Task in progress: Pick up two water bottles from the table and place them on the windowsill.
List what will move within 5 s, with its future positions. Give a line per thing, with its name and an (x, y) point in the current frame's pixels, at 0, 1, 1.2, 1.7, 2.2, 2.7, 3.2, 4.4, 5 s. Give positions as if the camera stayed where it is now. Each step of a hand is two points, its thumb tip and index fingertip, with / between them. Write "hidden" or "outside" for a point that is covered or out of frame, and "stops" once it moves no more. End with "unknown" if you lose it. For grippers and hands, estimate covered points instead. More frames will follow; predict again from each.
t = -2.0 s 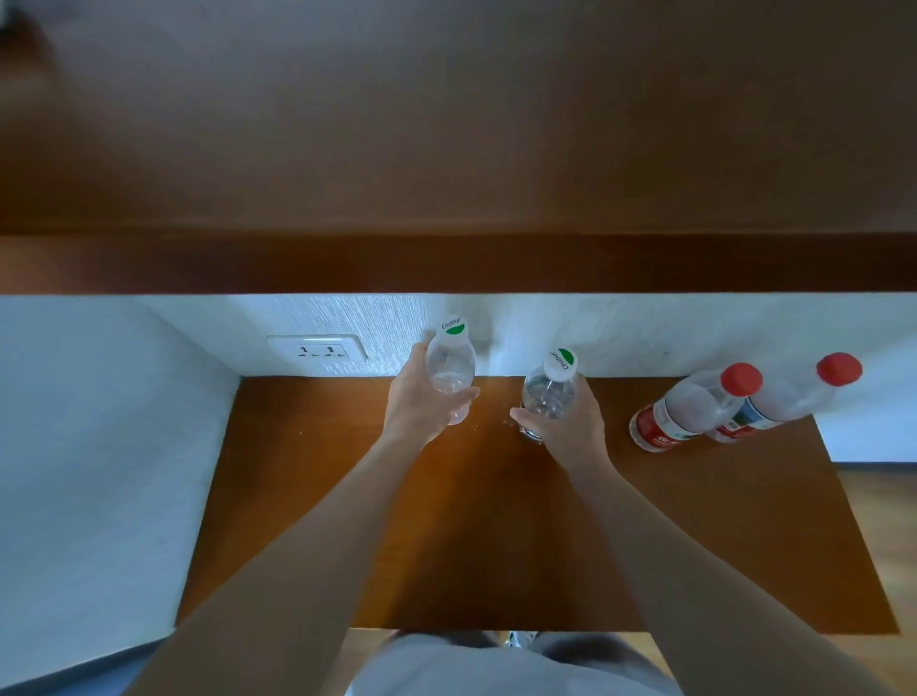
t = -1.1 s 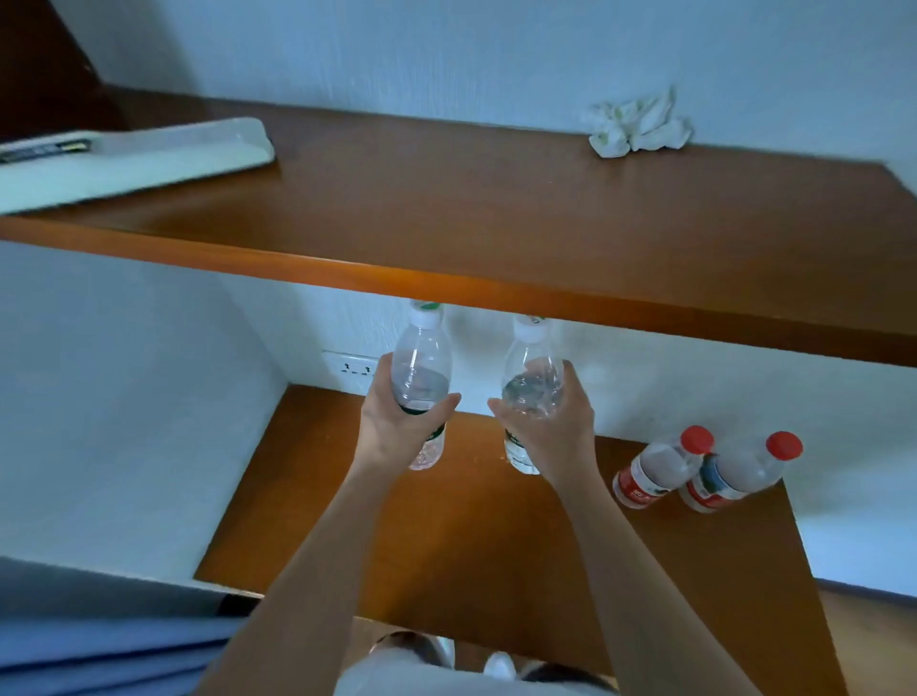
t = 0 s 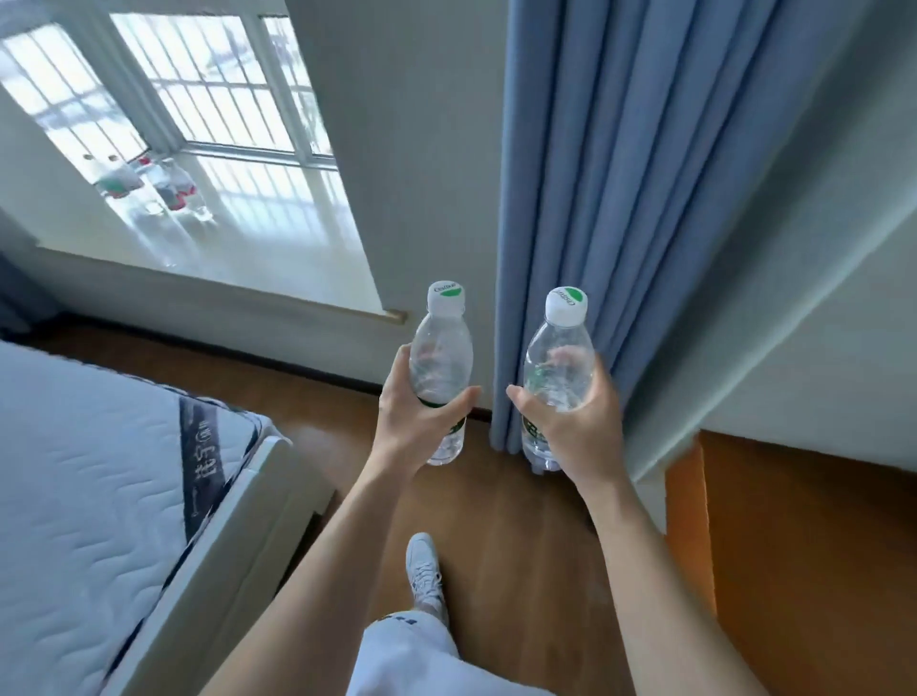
clear bottle with green label and white-green cap: (441, 373) (154, 259) (136, 237) (104, 170) (54, 179) outside outside outside (54, 177)
clear bottle with green label and white-green cap: (556, 380) (235, 237) (214, 220) (167, 152) (112, 163) outside outside outside (72, 172)
left hand: (478, 394)/(445, 367) (190, 259)/(154, 249) (174, 240)/(132, 227) (139, 173)/(103, 169) (87, 179)/(51, 179) outside outside outside (51, 181)/(51, 172)
right hand: (512, 395)/(548, 366) (216, 263)/(235, 235) (195, 243)/(214, 218) (152, 170)/(162, 152) (97, 176)/(106, 162) outside outside outside/(3, 118) (65, 185)/(85, 179)

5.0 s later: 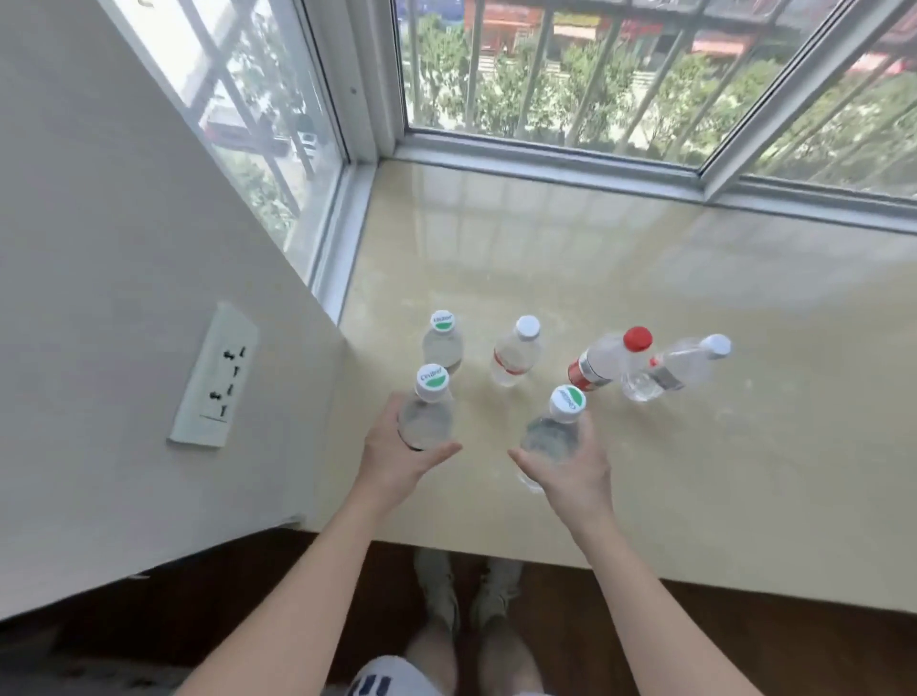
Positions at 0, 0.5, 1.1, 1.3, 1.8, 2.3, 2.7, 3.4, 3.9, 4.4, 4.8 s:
clear bottle with green label and white-green cap: (427, 412) (433, 421) (434, 425) (434, 424) (442, 440) (442, 440) (442, 440) hidden hidden hidden hidden
clear bottle with green label and white-green cap: (553, 435) (521, 420) (516, 438) (514, 436) (521, 451) (521, 451) (521, 451) hidden hidden hidden hidden
left hand: (463, 451)/(432, 407) (460, 449)/(435, 409) (454, 454)/(433, 413) (454, 456)/(429, 414) (395, 444)/(384, 393) (477, 316)/(449, 237) (700, 365)/(685, 263) outside outside outside outside
right hand: (509, 457)/(543, 421) (482, 434)/(515, 413) (486, 456)/(517, 432) (482, 457)/(513, 426) (562, 455)/(558, 403) (616, 341)/(622, 266) (818, 416)/(852, 340) outside outside outside outside

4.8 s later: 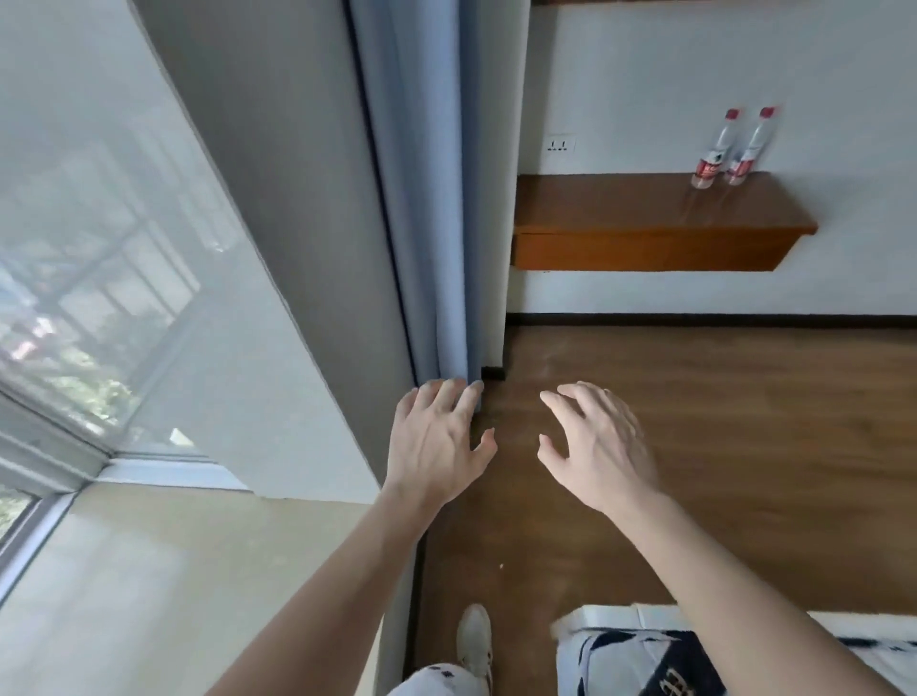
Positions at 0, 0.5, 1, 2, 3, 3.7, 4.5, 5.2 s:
clear bottle with red cap and red label: (714, 151) (714, 151) (714, 151) (714, 151) (714, 151) (714, 153) (725, 106) (690, 124)
clear bottle with red cap and red label: (749, 146) (749, 146) (749, 146) (749, 146) (749, 146) (750, 143) (781, 94) (724, 119)
left hand: (487, 433)/(472, 395) (544, 282)/(535, 256) (645, 207)/(638, 186) (763, 144)/(758, 131) (729, 149)/(700, 136) (740, 148)/(716, 144) (747, 93)/(731, 86) (716, 101)/(684, 109)
right hand: (551, 446)/(554, 408) (582, 306)/(592, 282) (667, 229)/(678, 210) (778, 152)/(789, 141) (767, 149)/(772, 140) (741, 153)/(744, 145) (768, 89)/(776, 90) (721, 116)/(707, 113)

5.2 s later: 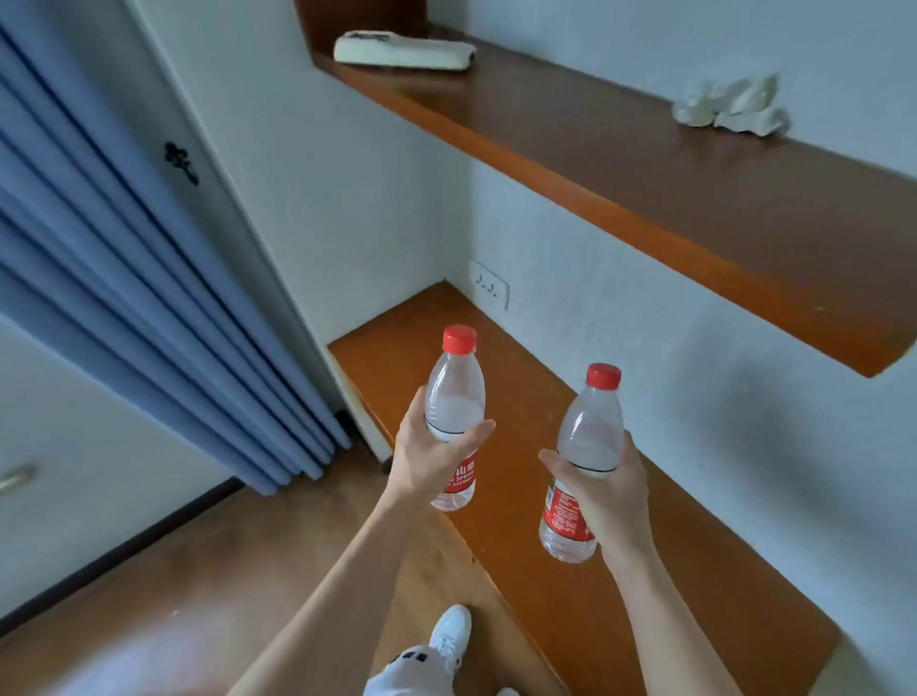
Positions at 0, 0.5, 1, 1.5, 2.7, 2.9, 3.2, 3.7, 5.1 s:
clear bottle with red cap and red label: (454, 419) (120, 626) outside outside outside outside outside outside outside
clear bottle with red cap and red label: (585, 462) (298, 541) outside outside outside outside outside outside outside
left hand: (496, 422)/(459, 384) (163, 614)/(108, 614) outside outside outside outside outside unknown
right hand: (546, 453)/(596, 418) (249, 584)/(278, 512) outside outside outside outside outside outside outside

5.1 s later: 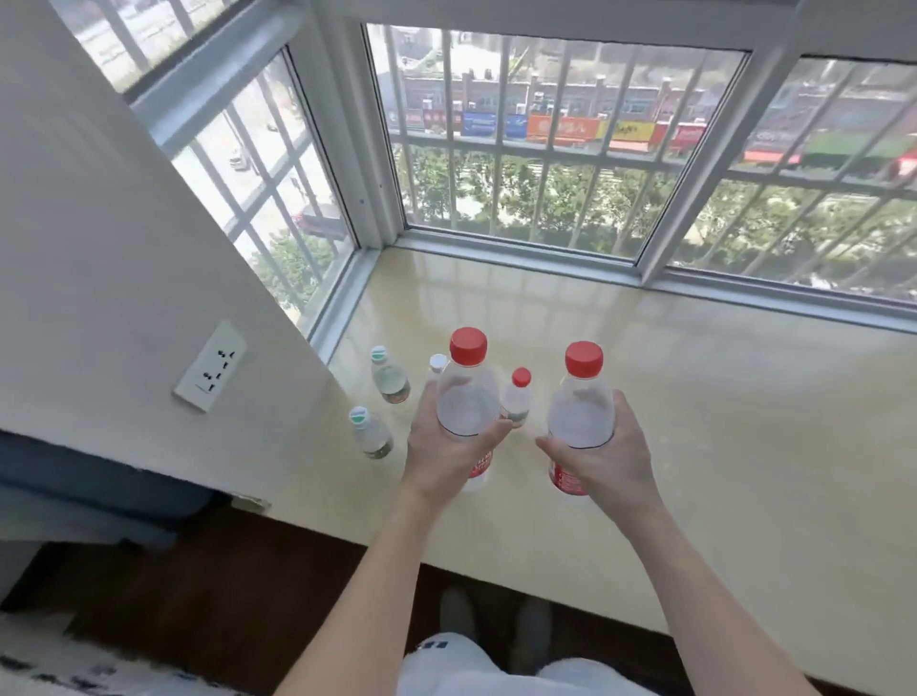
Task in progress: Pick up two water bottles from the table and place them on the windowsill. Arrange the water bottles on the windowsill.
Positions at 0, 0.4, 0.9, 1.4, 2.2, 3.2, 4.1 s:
clear bottle with red cap and red label: (467, 406) (518, 430) (524, 447) (516, 456) (513, 460) (519, 471) (517, 467)
clear bottle with red cap and red label: (580, 418) (615, 459) (580, 458) (572, 464) (569, 471) (557, 470) (575, 473)
left hand: (512, 426)/(473, 384) (543, 466)/(512, 424) (537, 474)/(517, 441) (532, 480)/(510, 450) (520, 489)/(501, 454) (525, 496)/(509, 462) (516, 497)/(506, 471)
right hand: (537, 446)/(572, 400) (576, 486)/(613, 465) (551, 474)/(584, 460) (546, 478)/(581, 455) (547, 503)/(569, 474) (549, 510)/(563, 471) (548, 505)/(567, 481)

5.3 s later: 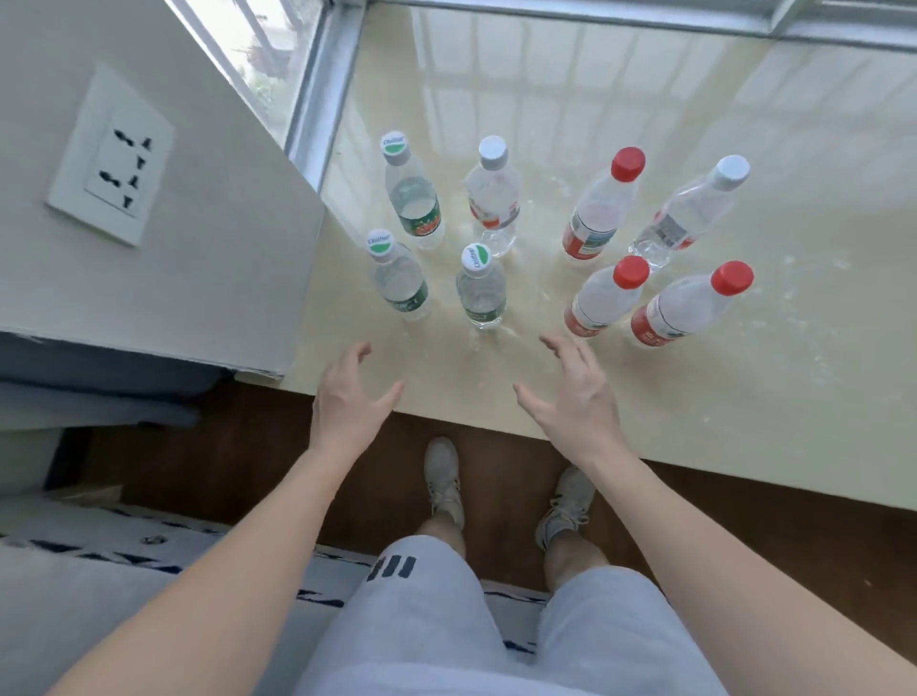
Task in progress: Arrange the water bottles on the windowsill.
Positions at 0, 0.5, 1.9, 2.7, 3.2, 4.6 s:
left hand: (401, 381)/(368, 346) (399, 282)/(383, 228) (399, 287)/(399, 249) (385, 206)/(366, 153) (413, 190)/(406, 156) (413, 192)/(402, 147)
right hand: (517, 390)/(540, 342) (440, 288)/(486, 256) (450, 301)/(476, 266) (481, 204)/(530, 158) (470, 198)/(501, 173) (477, 216)/(485, 174)

